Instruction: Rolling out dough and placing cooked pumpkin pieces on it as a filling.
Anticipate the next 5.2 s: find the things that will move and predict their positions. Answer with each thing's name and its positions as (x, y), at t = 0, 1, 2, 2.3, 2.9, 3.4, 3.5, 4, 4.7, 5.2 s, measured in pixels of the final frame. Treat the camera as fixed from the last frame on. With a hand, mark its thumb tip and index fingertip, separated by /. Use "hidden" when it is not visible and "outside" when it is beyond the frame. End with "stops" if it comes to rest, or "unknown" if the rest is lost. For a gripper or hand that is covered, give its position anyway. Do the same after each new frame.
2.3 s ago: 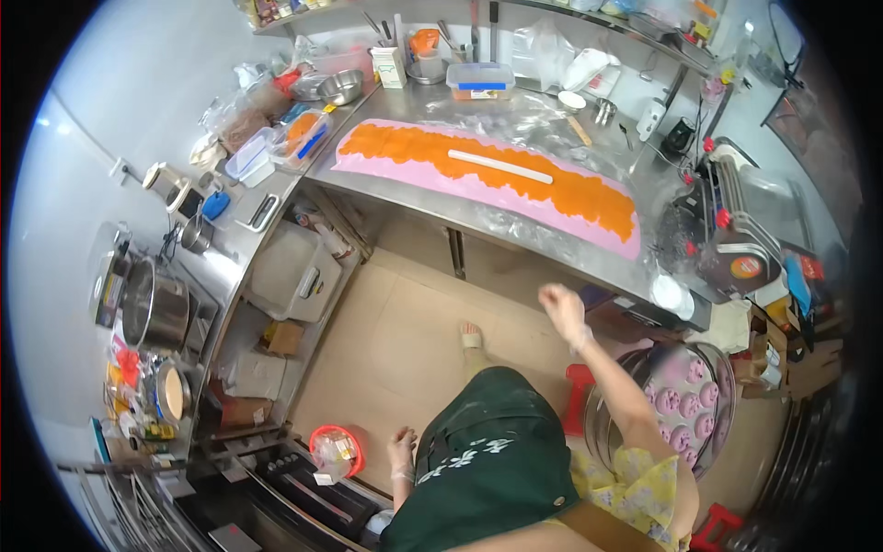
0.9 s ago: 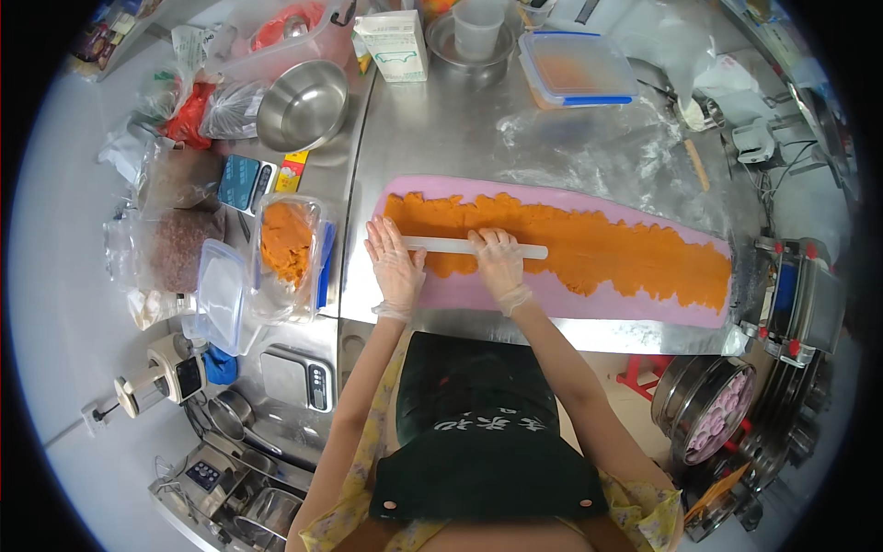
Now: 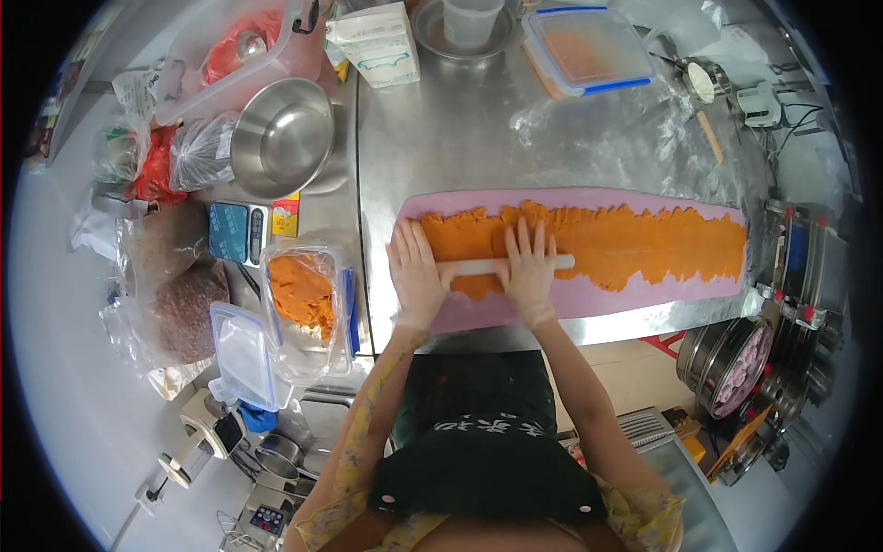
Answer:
white rolling pin: (488, 266) (497, 300) (479, 208) (486, 222) (517, 254) (592, 223) (599, 214) (600, 219) (590, 247) (599, 257)
right hand: (499, 262)/(510, 230) (522, 309)/(514, 288) (493, 199)/(505, 162) (498, 227)/(510, 188) (543, 263)/(533, 240) (592, 222)/(604, 193) (595, 203)/(607, 173) (595, 209)/(611, 179) (598, 260)/(598, 236) (612, 222)/(626, 193)

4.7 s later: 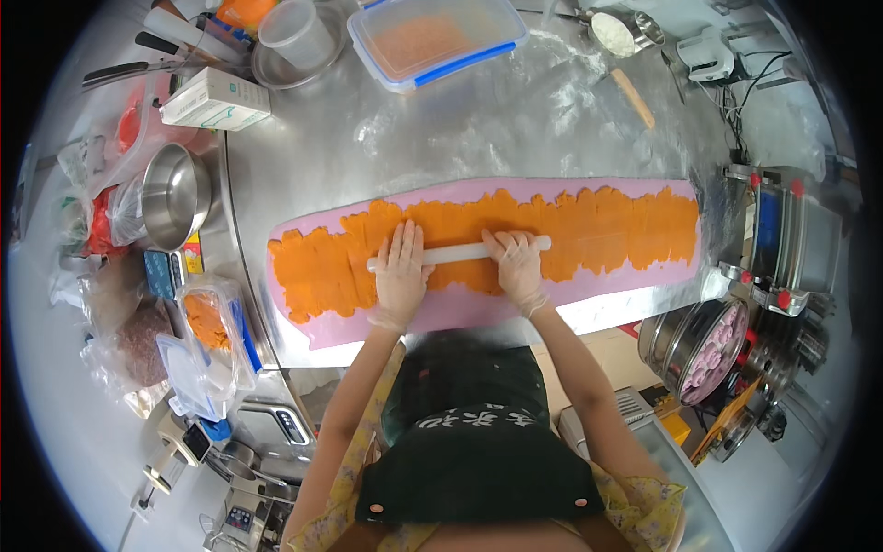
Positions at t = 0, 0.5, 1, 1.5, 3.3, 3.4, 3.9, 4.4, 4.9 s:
white rolling pin: (459, 253) (463, 264) (468, 300) (420, 274) (364, 330) (388, 329) (574, 243) (570, 237) (570, 191)
left hand: (431, 267)/(417, 229) (427, 238)/(395, 200) (433, 314)/(417, 283) (377, 267)/(355, 235) (326, 334)/(291, 315) (348, 326)/(305, 304) (537, 251)/(521, 211) (534, 239)/(503, 206) (527, 136)/(497, 101)
right hand: (494, 259)/(487, 234) (503, 216)/(515, 182) (514, 302)/(512, 276) (470, 259)/(467, 229) (407, 326)/(384, 309) (433, 326)/(407, 311) (612, 252)/(601, 231) (589, 238)/(594, 209) (580, 206)/(575, 176)

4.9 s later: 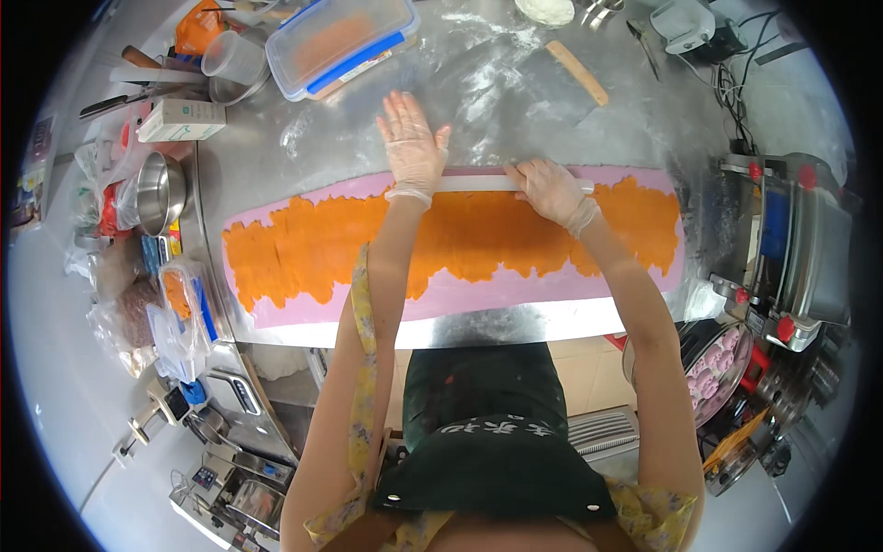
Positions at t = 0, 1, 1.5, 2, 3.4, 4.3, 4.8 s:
white rolling pin: (499, 182) (492, 279) (561, 228) (549, 182) (550, 243) (591, 238) (627, 204)
left hand: (446, 126)/(405, 93) (456, 297)/(425, 258) (521, 230)/(495, 187) (509, 142)/(477, 106) (521, 253)/(500, 211) (574, 255)/(557, 211) (627, 183)/(612, 134)
right hand: (517, 199)/(509, 166) (523, 282)/(525, 251) (592, 237)/(588, 211) (562, 155)/(576, 122) (576, 252)/(564, 227) (619, 247)/(621, 222) (645, 199)/(658, 167)

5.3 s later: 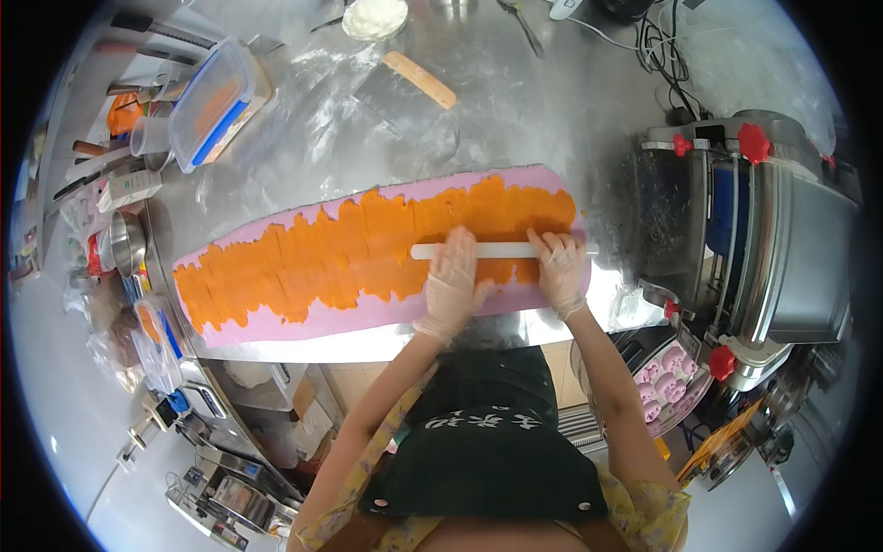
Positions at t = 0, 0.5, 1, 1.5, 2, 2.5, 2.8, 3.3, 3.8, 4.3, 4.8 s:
white rolling pin: (505, 250) (458, 235) (460, 279) (507, 245) (508, 202) (495, 205) (504, 237) (522, 254) (514, 286) (478, 244) (491, 270)
left hand: (491, 285)/(470, 237) (405, 187)/(366, 154) (426, 287)/(393, 250) (469, 257)/(454, 218) (477, 158)/(441, 118) (464, 170)/(434, 131) (472, 233)/(448, 192) (487, 250)/(466, 207) (476, 302)/(462, 262) (439, 226)/(404, 188) (447, 286)/(414, 248)
right hand: (542, 256)/(534, 229) (481, 189)/(489, 156) (495, 283)/(496, 251) (547, 249)/(541, 225) (537, 149)/(564, 120) (526, 156)/(563, 126) (539, 217)/(562, 189) (562, 238)/(577, 212) (547, 287)/(556, 256) (510, 223)/(528, 184) (583, 226)/(587, 209)

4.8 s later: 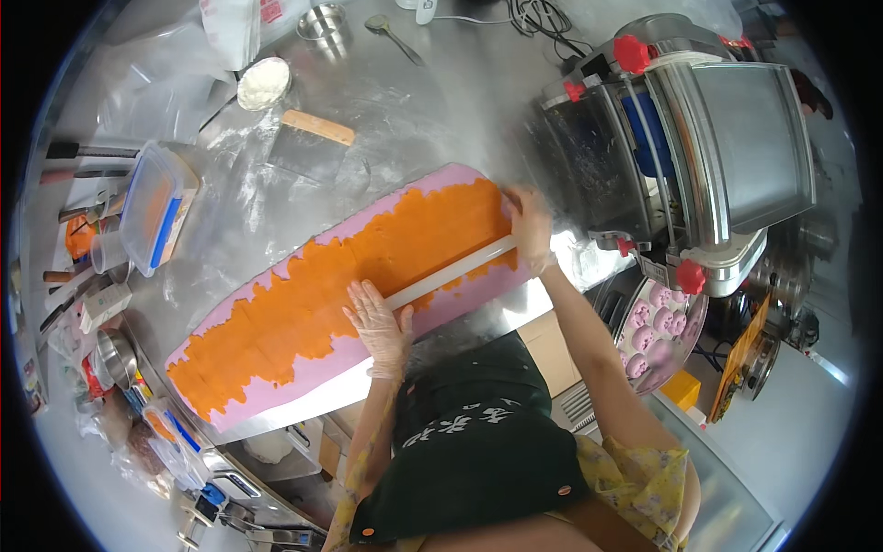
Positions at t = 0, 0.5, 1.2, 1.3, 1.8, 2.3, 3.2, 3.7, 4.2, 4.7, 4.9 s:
white rolling pin: (440, 277) (439, 280) (442, 278) (439, 279) (427, 248) (421, 200) (429, 118) stops
left hand: (408, 307)/(365, 283) (403, 308)/(371, 281) (412, 313)/(381, 284) (414, 313)/(392, 283) (402, 278)/(390, 246) (441, 236)/(392, 198) (323, 369)/(284, 386) (324, 379)/(278, 366) (319, 392)/(285, 373) (315, 380)/(291, 359) (324, 372)/(302, 348)
right hand: (514, 206)/(510, 189) (514, 214)/(508, 208) (523, 231)/(508, 208) (523, 231)/(512, 208) (486, 236)/(468, 215) (465, 197)/(448, 173) (398, 289)/(377, 262) (318, 376)/(295, 361) (321, 383)/(301, 365) (445, 400)/(457, 381) (472, 411)/(487, 396)

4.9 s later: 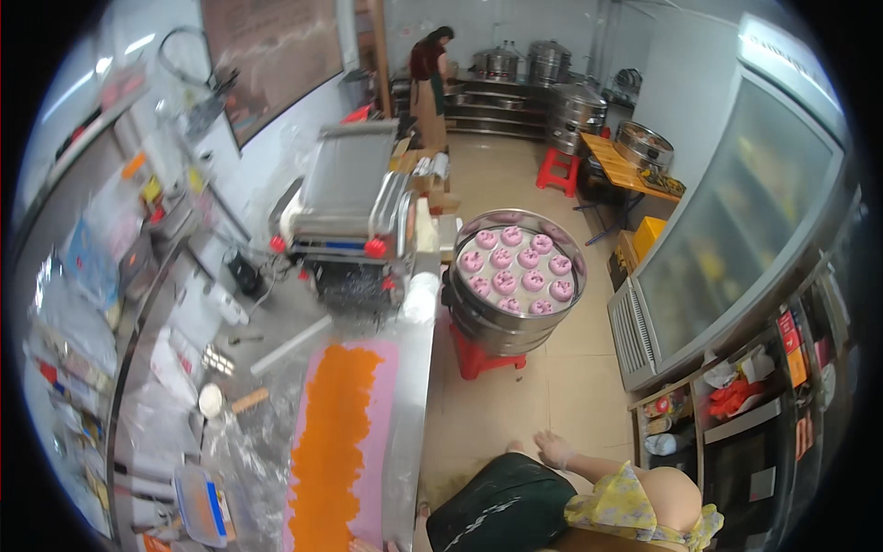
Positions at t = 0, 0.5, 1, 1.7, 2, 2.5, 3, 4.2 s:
left hand: (395, 534)/(363, 528) (510, 422)/(499, 413) (555, 305)/(550, 293) (570, 267)/(562, 269) (558, 286)/(552, 292) (522, 227)/(516, 232) (515, 195)/(512, 201) (613, 137)/(608, 146)
right hand: (540, 457)/(536, 439) (614, 453)/(614, 456) (640, 407)/(640, 412) (646, 273)/(644, 274) (625, 246)/(623, 248) (607, 202)/(607, 206) (611, 169)/(610, 176) (629, 159)/(628, 163)

